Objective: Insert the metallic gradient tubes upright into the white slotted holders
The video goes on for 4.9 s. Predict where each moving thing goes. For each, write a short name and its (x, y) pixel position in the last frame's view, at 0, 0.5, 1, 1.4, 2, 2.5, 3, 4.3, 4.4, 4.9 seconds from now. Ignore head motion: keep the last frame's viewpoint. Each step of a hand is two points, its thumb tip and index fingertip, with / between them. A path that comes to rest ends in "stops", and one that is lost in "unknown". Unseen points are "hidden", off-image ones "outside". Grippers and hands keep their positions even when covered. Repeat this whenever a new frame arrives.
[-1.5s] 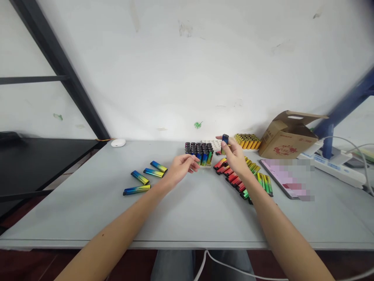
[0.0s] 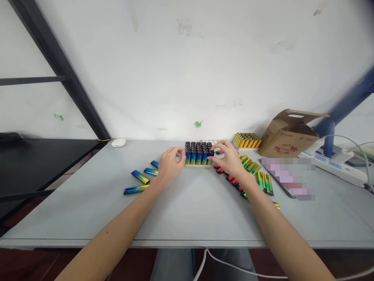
blue-yellow gradient tube: (210, 157) (211, 159) (211, 158) (207, 157) (203, 154) (202, 153) (200, 146) (198, 140) stops
white holder filled with blue tubes: (198, 155) (198, 155) (199, 155) (195, 153) (192, 149) (192, 150) (191, 144) (189, 138) stops
left hand: (182, 153)/(184, 154) (191, 160)/(189, 145) (187, 165)/(181, 148) (183, 163)/(178, 153) (204, 180)/(201, 169) (205, 175)/(200, 163) (202, 165)/(199, 157) (192, 172)/(192, 165) stops
right hand: (209, 157)/(211, 151) (212, 154)/(212, 153) (209, 167)/(212, 158) (205, 164)/(208, 158) (208, 156)/(209, 152) (209, 155)/(211, 151) (207, 157)/(209, 153) (205, 156)/(209, 147) stops

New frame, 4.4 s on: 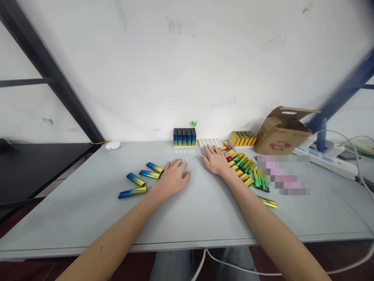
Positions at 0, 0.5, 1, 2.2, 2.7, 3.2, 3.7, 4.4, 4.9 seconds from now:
white slotted holder: (210, 143) (210, 143) (209, 147) (190, 163) (192, 167) stops
right hand: (201, 156)/(205, 146) (201, 156)/(207, 146) (205, 154)/(207, 151) (199, 163)/(198, 161) (199, 167)/(196, 158) (201, 168)/(199, 160) (205, 160)/(203, 155) (212, 156)/(205, 151) (205, 160)/(204, 153)

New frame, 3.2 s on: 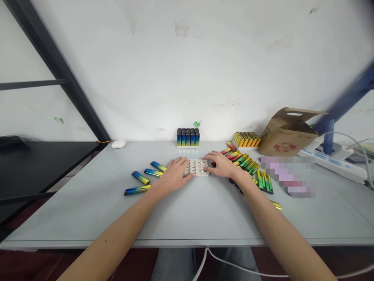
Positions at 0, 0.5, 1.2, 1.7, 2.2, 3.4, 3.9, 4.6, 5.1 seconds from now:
red-yellow gradient tube: hidden hidden (210, 157) (212, 159) (212, 158) (216, 148) (216, 151) (210, 154) (193, 159)
left hand: (193, 173)/(191, 162) (193, 172)/(190, 162) (193, 172)/(190, 163) (192, 172)/(190, 163) (193, 174)/(191, 165) (195, 175)/(193, 164) (195, 175)/(193, 164) (196, 170)/(194, 160) (196, 163)/(196, 165)
right hand: (204, 168)/(202, 160) (208, 160)/(206, 155) (215, 156)/(208, 151) (208, 160)/(207, 154) (213, 157)/(210, 155) (210, 148)/(209, 148) (214, 144)/(211, 153) (209, 146)/(204, 150) (195, 159)/(191, 154)

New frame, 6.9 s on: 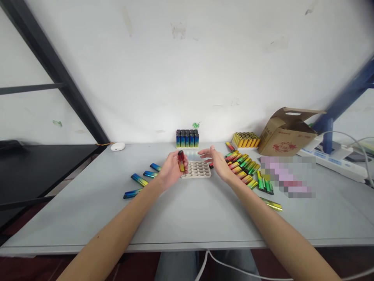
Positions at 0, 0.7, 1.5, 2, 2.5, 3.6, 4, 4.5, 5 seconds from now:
red-yellow gradient tube: hidden hidden (220, 161) (220, 161) (220, 161) (215, 163) (210, 161) (200, 155) (192, 160)
left hand: (180, 151)/(185, 159) (181, 156)/(183, 161) (177, 151)/(182, 155) (184, 153)/(185, 150) (185, 158)/(177, 158) (181, 165)/(181, 166) (180, 165)/(179, 165) (191, 165)/(189, 163) (194, 169)/(195, 162)
right hand: (211, 144)/(199, 155) (211, 144)/(198, 155) (200, 157)/(196, 159) (194, 174)/(192, 168) (194, 174)/(191, 167) (222, 158)/(215, 159) (211, 161)/(209, 161) (198, 157)/(198, 155) (194, 161)/(196, 158)

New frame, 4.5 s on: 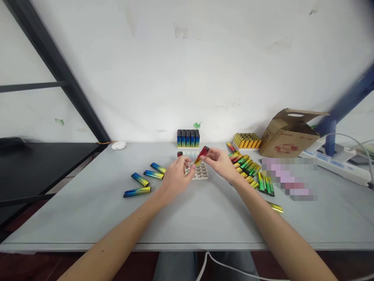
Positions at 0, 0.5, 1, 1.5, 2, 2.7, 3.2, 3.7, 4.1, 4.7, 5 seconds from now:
red-yellow gradient tube: (202, 155) (193, 160) (180, 157) (180, 163) (183, 165) (183, 163) (191, 164) (208, 148) (195, 156) (190, 159) (189, 155)
left hand: (192, 166)/(190, 163) (195, 169)/(196, 163) (184, 152)/(188, 153) (181, 151)/(184, 161) (184, 158)/(186, 164) (182, 155)/(191, 160) (197, 164)/(199, 166) (199, 171)/(201, 168) (202, 184)/(212, 179) (195, 181)/(212, 180) (193, 180)/(209, 178)
right hand: (200, 157)/(199, 156) (195, 162)/(197, 159) (200, 167)/(197, 163) (205, 167)/(202, 161) (205, 166)/(202, 162) (205, 164)/(202, 158) (197, 158)/(195, 160) (212, 145)/(213, 146) (200, 153)/(201, 152) (194, 158)/(191, 155) (203, 155)/(198, 151)

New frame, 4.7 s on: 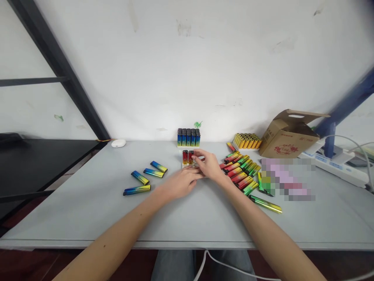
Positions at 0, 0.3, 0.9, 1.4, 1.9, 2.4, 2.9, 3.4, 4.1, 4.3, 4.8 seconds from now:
red-yellow gradient tube: (232, 157) (232, 157) (226, 159) (221, 158) (211, 154) (196, 159) (189, 161) (188, 166) (185, 164) (185, 165) (188, 163)
left hand: (194, 180)/(211, 179) (193, 179)/(209, 177) (186, 177)/(205, 173) (190, 176)/(203, 173) (197, 170)/(200, 164) (198, 162)/(199, 165) (189, 154)/(197, 160) (187, 157)/(189, 166) (184, 156)/(187, 162) (185, 157)/(188, 163) (183, 154)/(194, 160)
right hand: (194, 157)/(191, 154) (203, 154)/(198, 150) (232, 163)/(222, 156) (224, 158)/(220, 158) (210, 156)/(210, 152) (203, 158)/(200, 143) (210, 151)/(206, 150) (208, 151)/(205, 151) stops

